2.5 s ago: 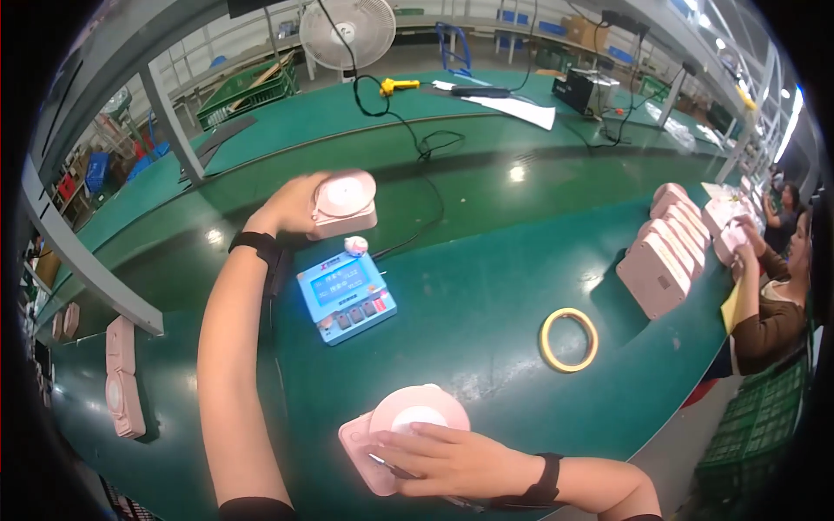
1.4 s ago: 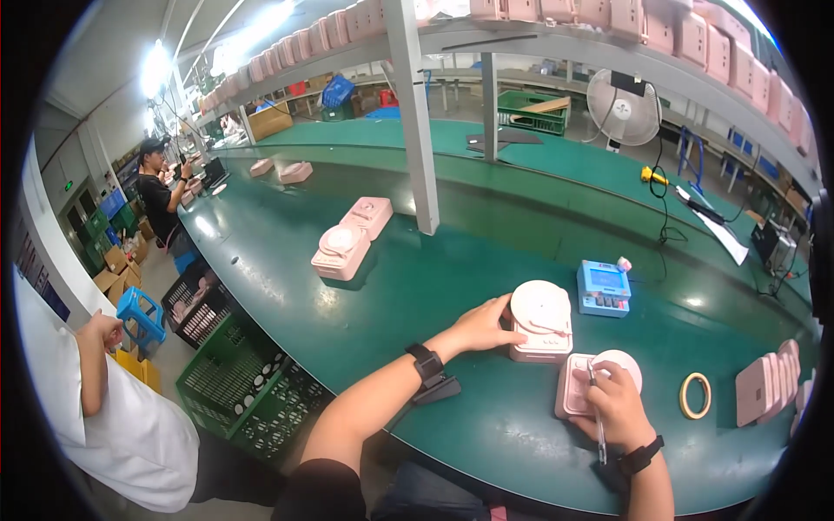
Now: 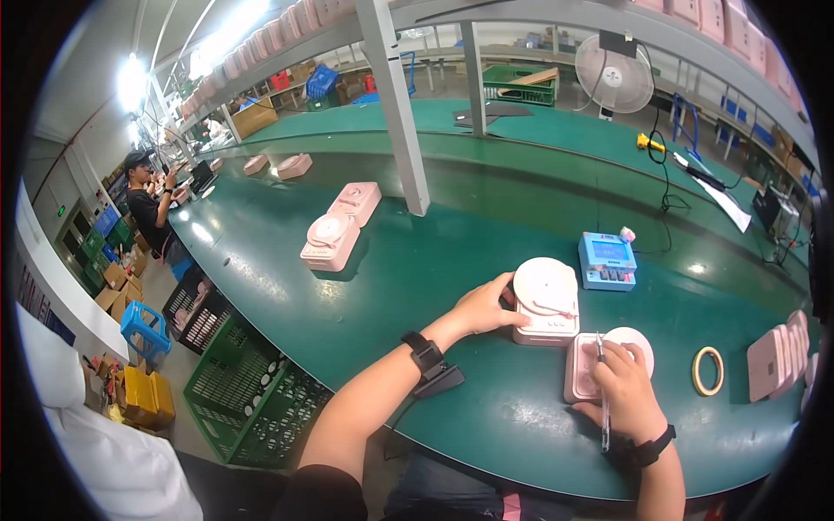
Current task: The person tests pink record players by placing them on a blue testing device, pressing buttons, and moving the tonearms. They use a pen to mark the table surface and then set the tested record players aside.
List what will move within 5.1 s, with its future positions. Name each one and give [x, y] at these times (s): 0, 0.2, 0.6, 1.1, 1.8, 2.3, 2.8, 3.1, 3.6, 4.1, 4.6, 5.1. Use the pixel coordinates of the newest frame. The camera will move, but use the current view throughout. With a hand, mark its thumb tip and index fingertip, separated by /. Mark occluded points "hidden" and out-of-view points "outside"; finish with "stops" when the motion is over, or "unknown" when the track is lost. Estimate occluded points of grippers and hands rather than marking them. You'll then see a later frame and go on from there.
pink record player: [607, 366] [608, 365] [607, 363] [606, 368] [612, 364] [615, 342] stops
pink record player: [546, 301] [546, 300] [545, 298] [549, 300] [544, 306] [541, 326] [550, 325] stops
clear pen: [603, 393] [603, 393] [602, 390] [608, 394] [636, 411] [638, 399] [646, 392] [661, 380] [653, 377] stops
left hand: [527, 323]/[519, 277] [529, 322]/[519, 278] [525, 321]/[516, 278] [530, 347]/[522, 262] [525, 344]/[521, 253] [504, 364]/[531, 271] [510, 365]/[536, 283] [519, 365]/[543, 285] [517, 367]/[540, 280] [515, 366]/[533, 277] stops
right hand: [583, 409]/[596, 378] [584, 407]/[597, 378] [584, 405]/[598, 377] [586, 408]/[602, 380] [615, 413]/[625, 402] [617, 398]/[630, 392] [625, 384]/[643, 381] [634, 372]/[656, 362] [623, 383]/[649, 349] [620, 384]/[649, 352] stops

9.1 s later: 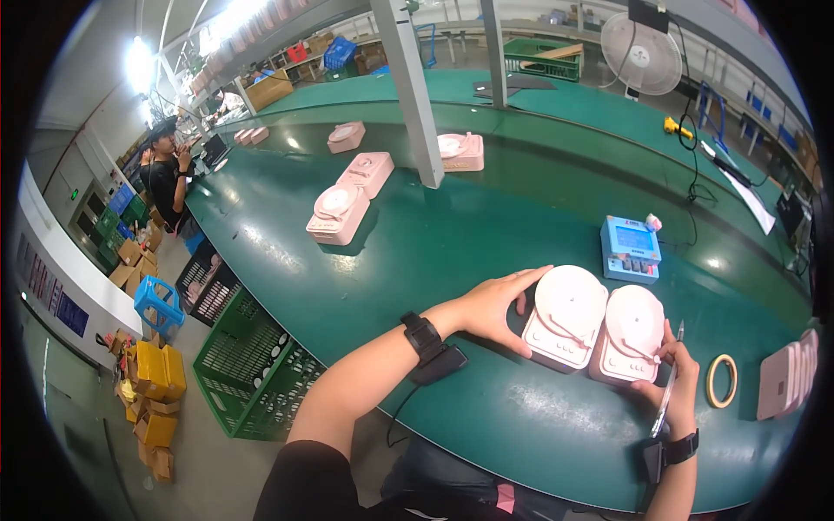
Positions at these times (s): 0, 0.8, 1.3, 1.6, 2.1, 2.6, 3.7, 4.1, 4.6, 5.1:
pink record player: [459, 152] [459, 152] [459, 152] [459, 152] [459, 152] [459, 152] [562, 176] [558, 184] [484, 257] [492, 264]
clear pen: [669, 380] [668, 380] [668, 381] [669, 385] [673, 374] [673, 375] [659, 392] [668, 383] [648, 384] [627, 401]
left hand: [523, 357]/[549, 263] [520, 356]/[548, 263] [521, 356]/[547, 265] [525, 355]/[549, 262] [513, 356]/[538, 263] [507, 355]/[536, 263] [552, 197]/[550, 147] [541, 207]/[558, 154] [458, 271]/[478, 205] [487, 288]/[463, 212]
right hand: [631, 386]/[663, 362] [630, 386]/[661, 359] [628, 388]/[657, 361] [630, 388]/[660, 361] [636, 378]/[663, 347] [650, 356]/[660, 325] [649, 366]/[665, 331] [658, 364]/[677, 331] [643, 363]/[663, 342] [619, 379]/[632, 365]

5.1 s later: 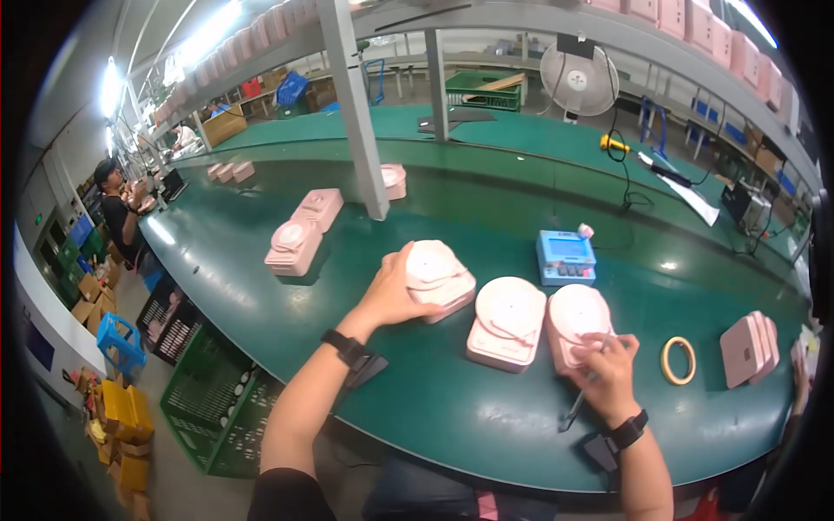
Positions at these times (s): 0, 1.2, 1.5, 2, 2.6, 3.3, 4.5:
pink record player: [580, 330] [606, 313] [625, 304] [617, 298] [616, 294] [625, 302] [733, 325]
pink record player: [438, 279] [446, 300] [445, 300] [443, 294] [479, 315] [485, 325] [485, 325]
pink record player: [392, 181] [392, 181] [392, 181] [392, 181] [392, 181] [463, 194] [419, 279]
clear pen: [584, 388] [651, 377] [677, 349] [677, 357] [668, 351] [667, 355] [655, 361]
left hand: [436, 302]/[409, 235] [436, 326]/[438, 252] [431, 322]/[432, 254] [418, 341]/[424, 249] [439, 369]/[449, 266] [447, 182]/[485, 172] [392, 298]/[406, 251]
right hand: [572, 370]/[583, 355] [630, 344]/[647, 354] [662, 318]/[667, 335] [657, 314]/[658, 333] [648, 311]/[654, 327] [644, 325]/[668, 328] [658, 335]/[658, 309]

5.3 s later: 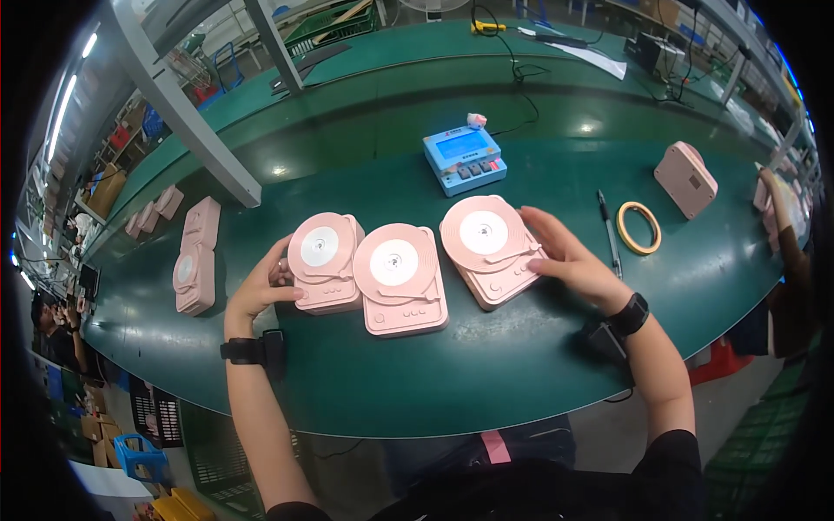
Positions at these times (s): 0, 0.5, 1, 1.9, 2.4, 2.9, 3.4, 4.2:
pink record player: [326, 262] [323, 261] [333, 257] [335, 257] [345, 249] [350, 267] [350, 270] [348, 275]
left hand: [301, 298]/[300, 238] [298, 293]/[295, 232] [301, 295]/[299, 234] [305, 288]/[303, 238] [322, 251]/[310, 213] [330, 262]/[325, 230] [326, 258]/[323, 233] [182, 257]/[138, 277]
right hand: [532, 269]/[522, 206] [525, 269]/[517, 207] [527, 268]/[519, 206] [508, 316]/[498, 291] [509, 301]/[511, 283] [519, 296]/[523, 281] [520, 293]/[523, 276] [525, 297]/[529, 281]

